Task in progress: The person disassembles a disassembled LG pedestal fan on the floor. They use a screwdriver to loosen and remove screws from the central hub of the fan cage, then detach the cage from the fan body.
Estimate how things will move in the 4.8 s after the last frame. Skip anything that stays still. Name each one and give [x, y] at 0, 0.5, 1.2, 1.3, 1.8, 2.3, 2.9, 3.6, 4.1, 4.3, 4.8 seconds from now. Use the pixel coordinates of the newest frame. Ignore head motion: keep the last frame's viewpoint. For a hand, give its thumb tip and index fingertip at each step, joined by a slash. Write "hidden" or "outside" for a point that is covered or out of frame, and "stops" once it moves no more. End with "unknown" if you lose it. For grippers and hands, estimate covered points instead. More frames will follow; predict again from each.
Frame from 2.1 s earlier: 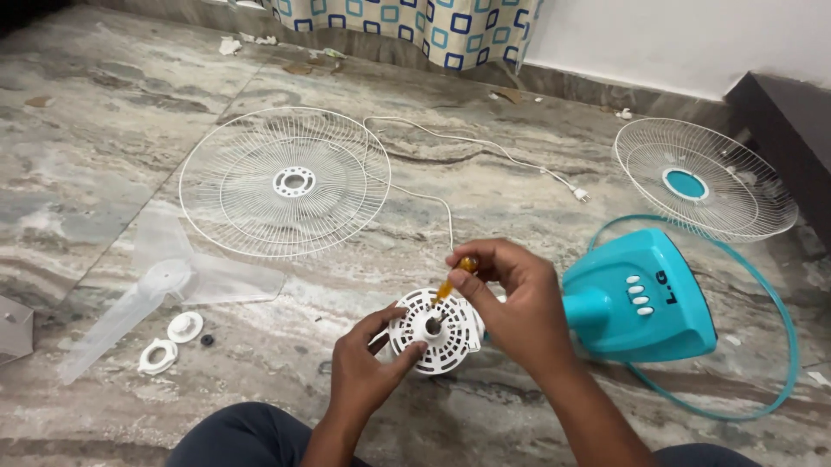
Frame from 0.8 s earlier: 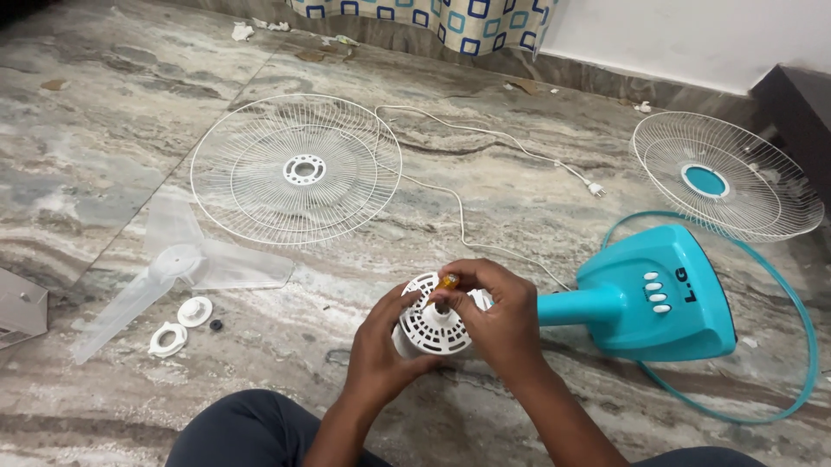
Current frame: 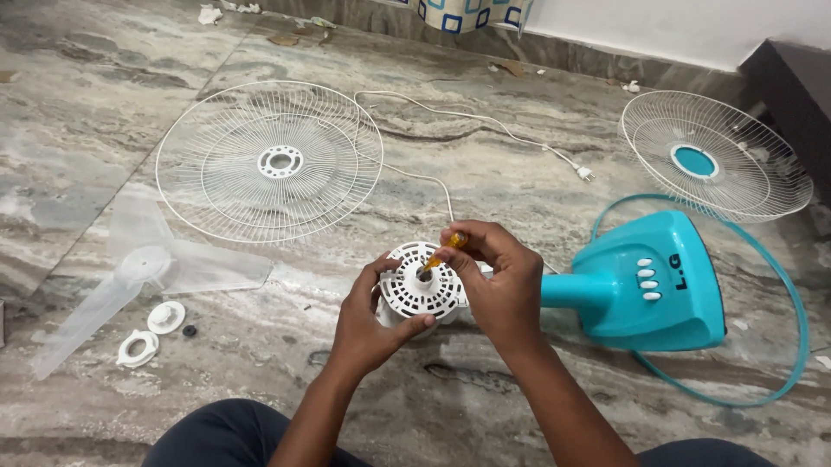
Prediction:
yellow-handled screwdriver: [443, 253] [436, 254] [432, 254] [432, 255] [431, 254] [425, 254] [419, 262] stops
right hand: [443, 250]/[452, 228] [435, 256]/[443, 234] [428, 257]/[439, 233] [426, 259]/[437, 236] [427, 257]/[436, 234] [416, 262]/[420, 235] [403, 282]/[414, 238] [423, 261]/[416, 236] [425, 260]/[428, 233] [432, 252]/[429, 230] [433, 255]/[428, 235]

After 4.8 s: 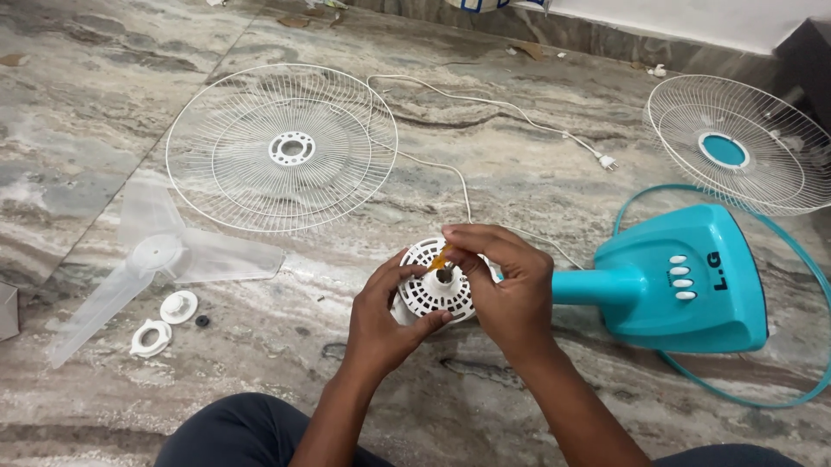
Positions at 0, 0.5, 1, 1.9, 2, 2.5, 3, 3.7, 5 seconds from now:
right hand: [450, 253]/[446, 233] [443, 257]/[431, 229] [424, 267]/[451, 247] [423, 274]/[432, 238] [433, 262]/[435, 236] [439, 260]/[442, 233] [431, 269]/[437, 236] [449, 254]/[446, 226] [444, 259]/[443, 228]

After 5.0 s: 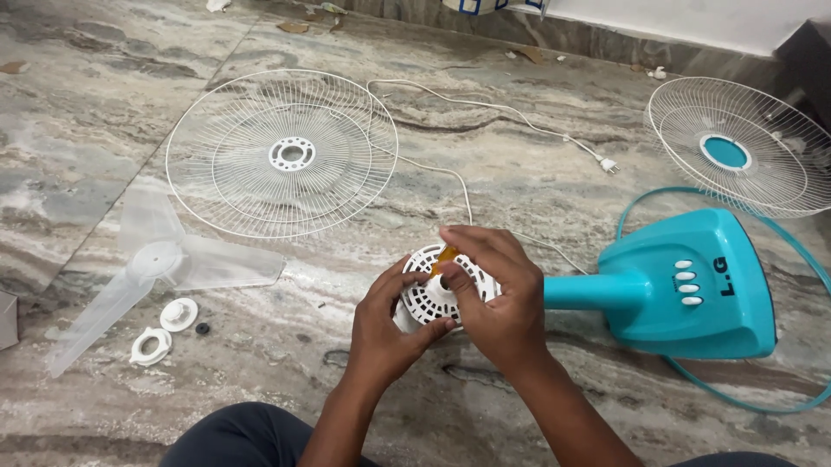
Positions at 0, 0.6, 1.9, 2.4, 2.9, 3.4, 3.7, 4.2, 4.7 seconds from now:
right hand: [445, 264]/[443, 233] [435, 274]/[438, 242] [444, 264]/[440, 242] [459, 256]/[443, 231] [450, 261]/[447, 226] [453, 257]/[452, 223] [456, 254]/[444, 231] [469, 249]/[454, 233] [463, 254]/[449, 234]

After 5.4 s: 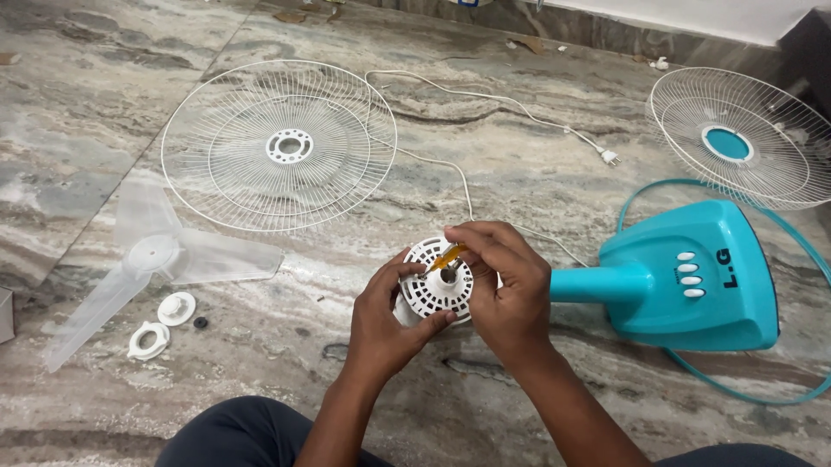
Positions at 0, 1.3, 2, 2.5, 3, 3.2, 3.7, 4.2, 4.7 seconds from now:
yellow-handled screwdriver: [447, 257] [443, 250] [442, 254] [439, 261] [443, 252] [445, 251] [452, 246] [539, 235] [516, 220]
left hand: [453, 318]/[421, 269] [421, 279]/[410, 274] [432, 287]/[408, 266] [425, 285]/[411, 271] [423, 279]/[406, 275] [423, 279]/[404, 275] [417, 277]/[403, 271] [417, 277]/[400, 256] [419, 288]/[404, 253]
right hand: [468, 250]/[449, 227] [454, 245]/[448, 225] [456, 246]/[445, 226] [467, 251]/[441, 236] [461, 245]/[447, 224] [458, 244]/[449, 224] [464, 237]/[458, 218] [571, 209]/[570, 188] [508, 223]/[519, 197]

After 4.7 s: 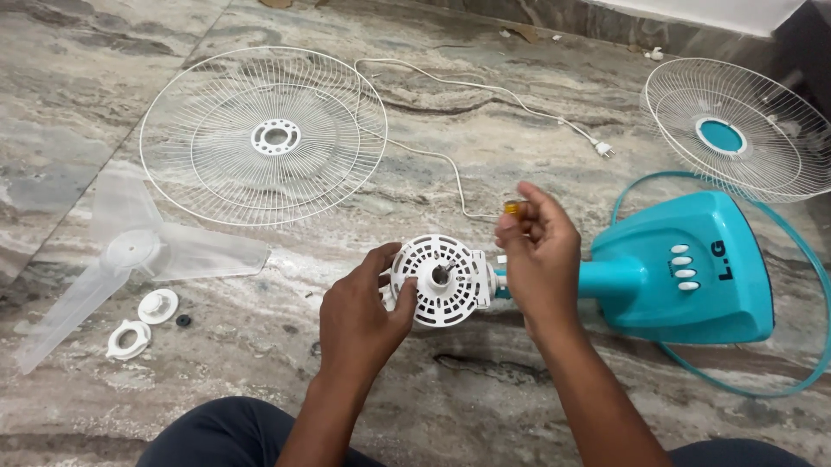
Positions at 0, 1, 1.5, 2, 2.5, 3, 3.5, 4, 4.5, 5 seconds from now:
yellow-handled screwdriver: [512, 213] [483, 237] [486, 250] [475, 256] [483, 256] [472, 261] [468, 260] [469, 263] [462, 261] [469, 258]
white motor head on teal fan body: [436, 280] [447, 304] [444, 298] stops
left hand: [413, 282]/[397, 247] [455, 361]/[430, 250] [459, 362]/[436, 261] [457, 351]/[434, 268] [457, 353]/[435, 267] [457, 349]/[436, 266] [457, 354]/[436, 268] stops
right hand: [503, 215]/[514, 189] [488, 222]/[498, 201] [480, 252]/[492, 228] [476, 260]/[488, 239] [478, 256]/[487, 235] [454, 266]/[474, 240] [454, 263]/[468, 241] [458, 262]/[467, 245] [459, 262]/[462, 234] [459, 263]/[476, 235]

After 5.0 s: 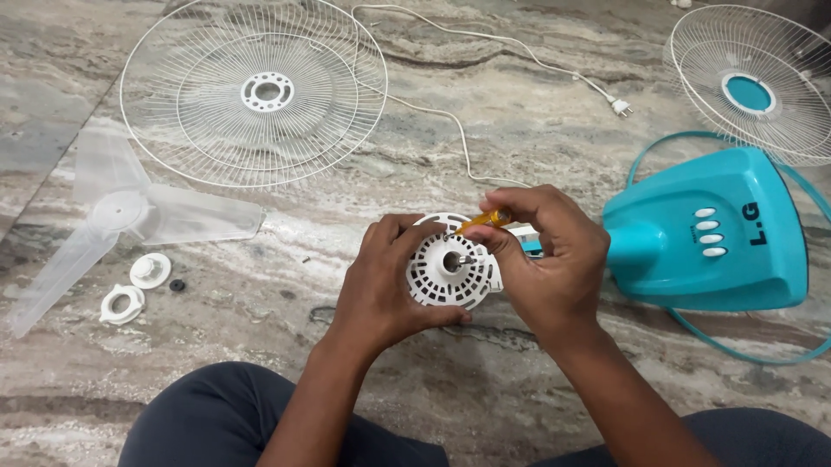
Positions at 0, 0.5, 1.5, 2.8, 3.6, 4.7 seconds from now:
right hand: [467, 227]/[486, 197] [479, 223]/[471, 199] [469, 235]/[473, 197] [494, 211]/[489, 183] [495, 215]/[482, 195] [482, 221]/[484, 194]

